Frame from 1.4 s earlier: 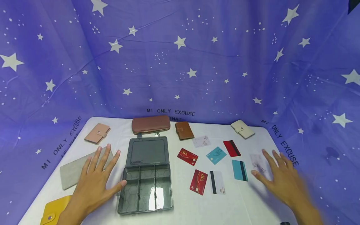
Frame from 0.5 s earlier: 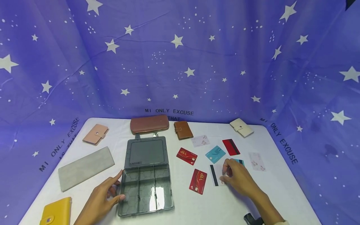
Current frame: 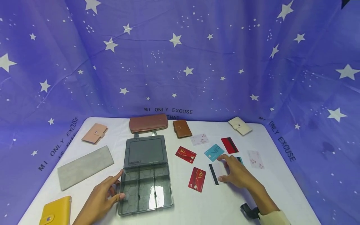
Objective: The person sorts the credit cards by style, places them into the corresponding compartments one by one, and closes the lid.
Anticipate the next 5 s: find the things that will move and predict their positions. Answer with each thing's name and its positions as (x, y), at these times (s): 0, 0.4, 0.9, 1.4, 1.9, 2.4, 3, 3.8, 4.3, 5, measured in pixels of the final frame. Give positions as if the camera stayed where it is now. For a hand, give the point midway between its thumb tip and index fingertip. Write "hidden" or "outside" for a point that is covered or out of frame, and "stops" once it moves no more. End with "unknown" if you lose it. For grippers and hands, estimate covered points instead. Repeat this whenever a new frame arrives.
white floral card with black stripe: (218, 173) (213, 172) (170, 182) (165, 194) stops
red VIP card: (186, 154) (186, 154) (186, 154) (186, 154) (183, 152) (181, 153) (161, 169) (147, 198) stops
white floral card: (199, 139) (199, 139) (199, 139) (199, 139) (199, 139) (199, 139) (199, 139) (199, 139) (199, 139) (195, 145)
right hand: (226, 170) (223, 166) (180, 174) (171, 186) (187, 153) (188, 151) (170, 160) (155, 187) (186, 144) (201, 146)

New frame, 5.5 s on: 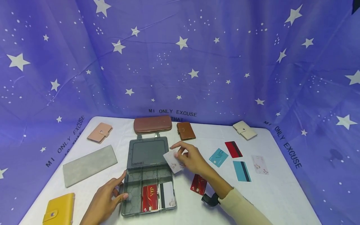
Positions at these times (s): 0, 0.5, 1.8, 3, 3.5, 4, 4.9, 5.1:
white floral card: (174, 161) (137, 192) (167, 196) stops
red VIP card: (199, 184) (199, 184) hidden (173, 181) (150, 196) stops
right hand: (180, 152) (148, 182) (185, 178) (179, 173) (157, 188) (161, 189) (224, 160) (222, 164)

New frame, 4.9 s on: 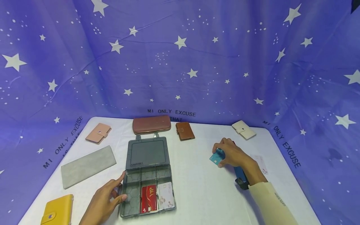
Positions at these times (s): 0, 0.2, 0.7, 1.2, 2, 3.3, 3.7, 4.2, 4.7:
teal VIP card: (217, 157) (215, 162) (189, 173) (148, 192) (132, 201) stops
red card with black stripe: (233, 143) (233, 143) (233, 143) (233, 143) (233, 143) (219, 152) (189, 159) (151, 194) (148, 200)
right hand: (223, 160) (221, 164) (192, 165) (157, 181) (166, 167) (228, 147) (197, 153) (159, 187) (157, 193)

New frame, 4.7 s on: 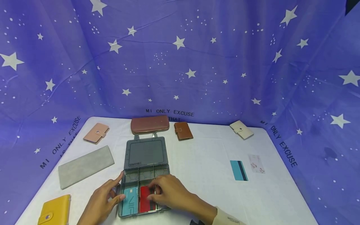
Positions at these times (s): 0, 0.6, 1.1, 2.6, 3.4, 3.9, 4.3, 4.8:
teal card with black stripe: (238, 170) (238, 170) (239, 171) (131, 199) stops
white floral card: (256, 164) (256, 164) (256, 164) (256, 164) (256, 164) (255, 163) (255, 167) (209, 176)
right hand: (156, 193) (220, 169) (245, 169) (139, 189) (200, 162) (259, 155) (260, 161) (215, 165)

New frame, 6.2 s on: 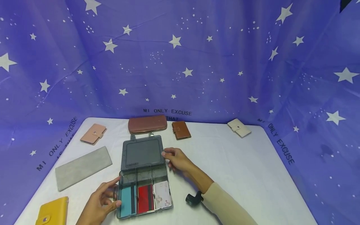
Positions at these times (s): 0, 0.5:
left hand: (129, 189) (130, 180)

